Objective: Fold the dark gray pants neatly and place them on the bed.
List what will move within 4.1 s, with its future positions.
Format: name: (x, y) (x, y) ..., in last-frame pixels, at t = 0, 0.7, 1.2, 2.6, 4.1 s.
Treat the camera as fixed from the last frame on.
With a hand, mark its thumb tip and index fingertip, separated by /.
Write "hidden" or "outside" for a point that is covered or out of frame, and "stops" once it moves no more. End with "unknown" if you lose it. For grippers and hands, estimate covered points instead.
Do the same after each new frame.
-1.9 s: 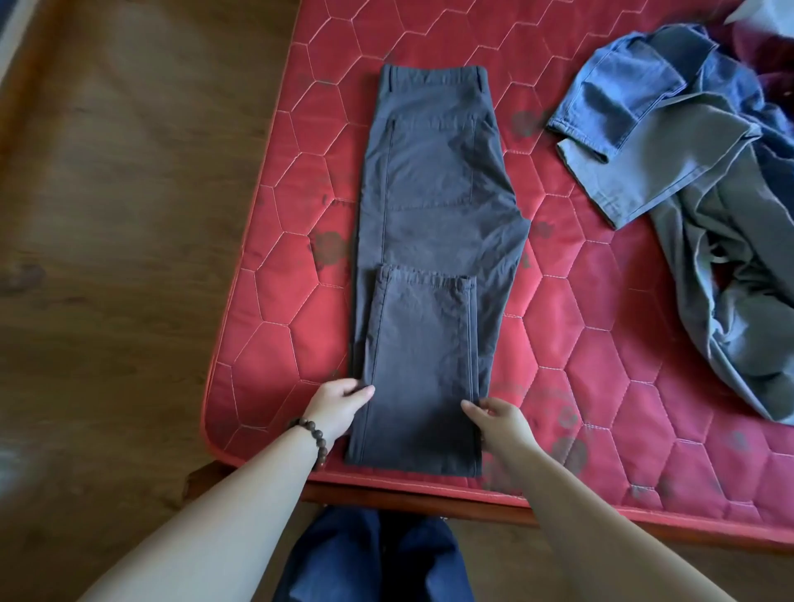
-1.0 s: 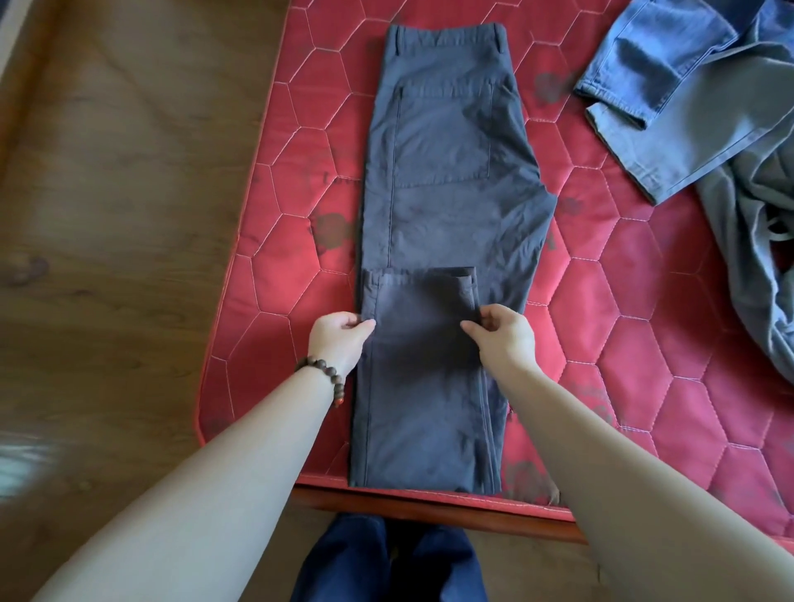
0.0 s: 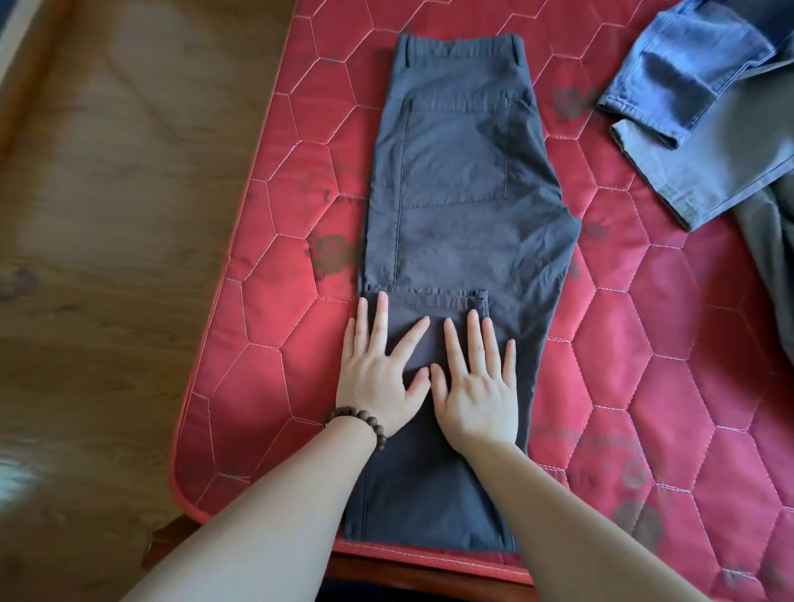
dark gray pants: (457, 283) (456, 283) (457, 288) (452, 207) (459, 193)
left hand: (419, 369)/(420, 320) (401, 456)/(414, 408) (339, 375)/(406, 352) (383, 202)/(368, 182) (408, 156)/(388, 164)
right hand: (440, 365)/(455, 324) (449, 461)/(464, 407) (534, 409)/(462, 374) (498, 212)/(516, 206) (523, 173)/(529, 183)

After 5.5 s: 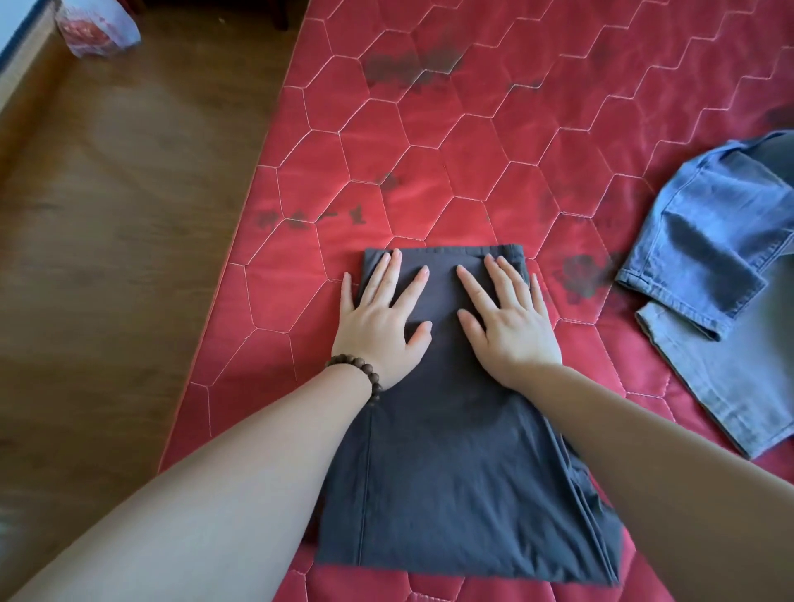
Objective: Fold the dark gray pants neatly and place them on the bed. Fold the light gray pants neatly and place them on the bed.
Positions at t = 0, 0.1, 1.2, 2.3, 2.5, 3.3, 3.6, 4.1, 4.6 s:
dark gray pants: (457, 416) (458, 410) (446, 383) (321, 431) (308, 434) (308, 434) (308, 434) hidden hidden
light gray pants: (744, 372) (744, 372) (744, 372) (744, 372) (744, 372) (744, 372) (744, 372) (783, 496) (774, 508)
left hand: (423, 324)/(421, 270) (419, 317)/(422, 268) (399, 447)/(386, 401) (244, 562)/(197, 497) outside/(228, 599) outside outside outside outside
right hand: (463, 310)/(463, 268) (468, 301)/(461, 265) (520, 476)/(528, 431) (368, 601)/(398, 529) outside outside outside outside outside

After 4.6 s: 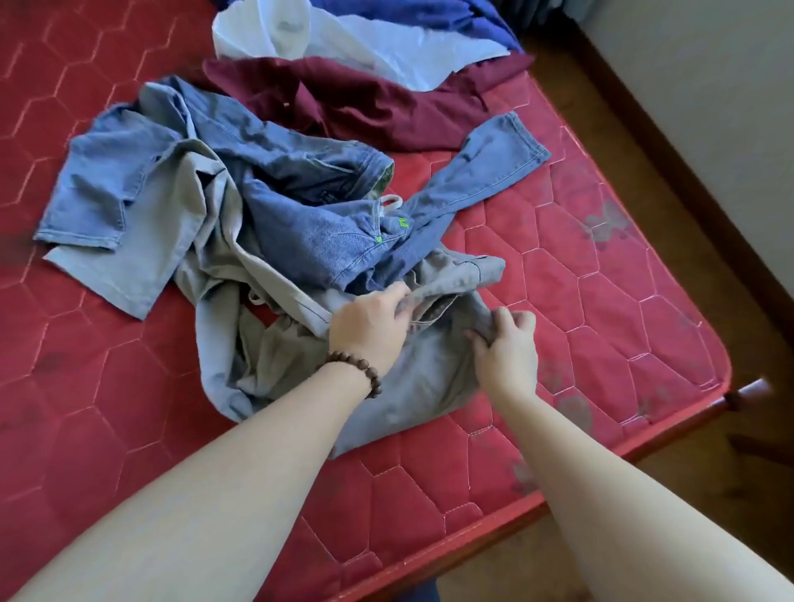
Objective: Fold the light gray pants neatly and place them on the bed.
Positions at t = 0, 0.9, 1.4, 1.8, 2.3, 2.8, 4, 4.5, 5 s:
light gray pants: (310, 335) outside hidden hidden hidden hidden hidden hidden hidden

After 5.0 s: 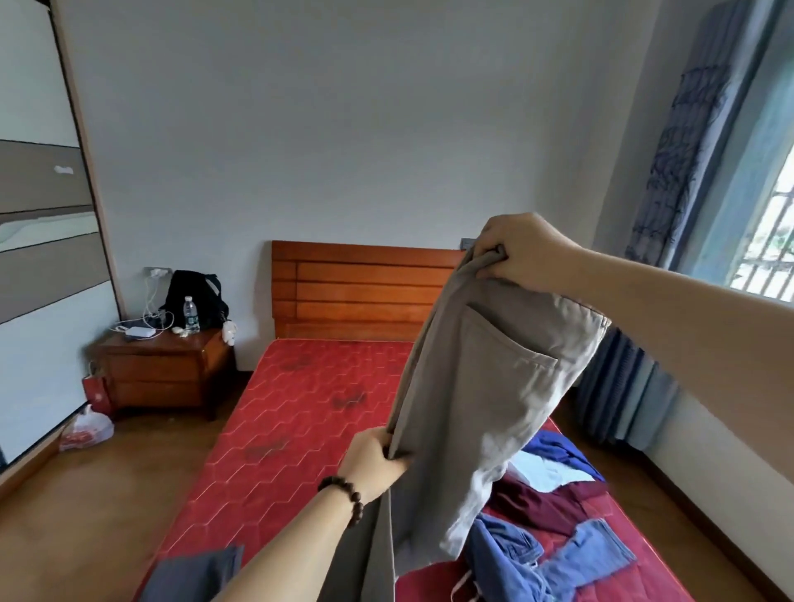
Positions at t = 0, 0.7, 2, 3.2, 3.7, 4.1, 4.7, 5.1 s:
light gray pants: (465, 416) (556, 549) outside outside outside (338, 596) outside outside
left hand: (412, 457)/(410, 452) (348, 568)/(347, 582) outside (287, 505)/(287, 500) (301, 519)/(298, 521) (309, 517)/(303, 515) (308, 554)/(298, 561) (325, 564)/(324, 547)
right hand: (489, 268)/(479, 273) (759, 345)/(747, 316) outside/(624, 592) (368, 503)/(369, 500) (360, 516)/(368, 515) (360, 508)/(370, 509) (370, 546)/(379, 548) (356, 554)/(361, 532)

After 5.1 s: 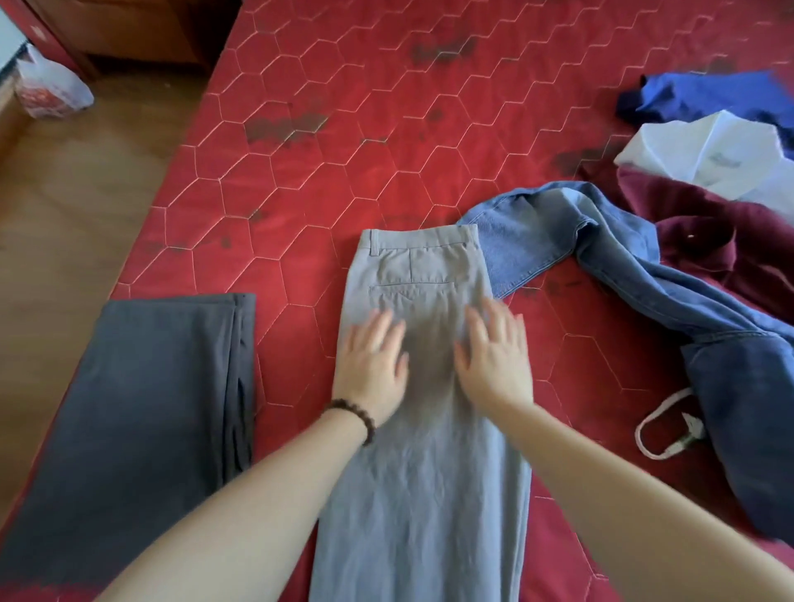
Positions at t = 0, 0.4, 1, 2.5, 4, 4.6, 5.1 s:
light gray pants: (428, 428) (422, 454) (423, 520) (425, 430) (415, 591) outside outside
left hand: (401, 355)/(397, 324) (392, 396)/(378, 357) (393, 574)/(382, 512) (437, 467)/(433, 426) outside outside outside
right hand: (461, 345)/(472, 309) (468, 410)/(474, 372) (467, 574)/(478, 519) (455, 471)/(453, 428) outside outside outside

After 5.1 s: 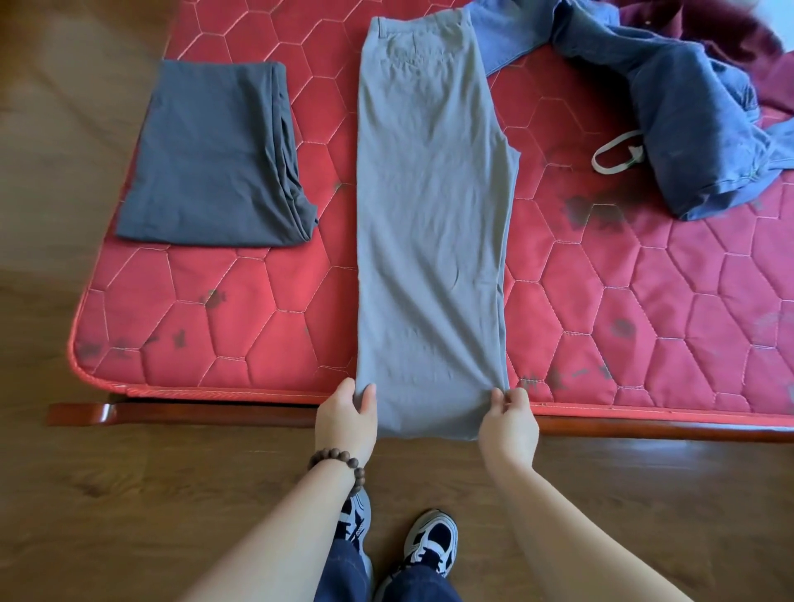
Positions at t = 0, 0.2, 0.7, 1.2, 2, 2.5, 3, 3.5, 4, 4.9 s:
light gray pants: (432, 236) (435, 235) (437, 239) (441, 244) (442, 242) (445, 252) (442, 234) (440, 241) (443, 238) (446, 242)
left hand: (368, 384)/(351, 410) (373, 387)/(356, 411) (393, 373)/(380, 389) (385, 375)/(370, 399) (379, 341)/(375, 352) (400, 237)/(384, 213) (381, 257)/(376, 223) (381, 260)/(381, 231) (390, 376)/(381, 338) (354, 428)/(386, 409)
right hand: (502, 389)/(497, 402) (515, 391)/(507, 405) (492, 355)/(501, 377) (517, 393)/(520, 419) (506, 306)/(505, 324) (506, 231)/(503, 238) (516, 188)/(525, 180) (461, 258)/(476, 228) (469, 369)/(480, 336) (546, 447)/(509, 401)

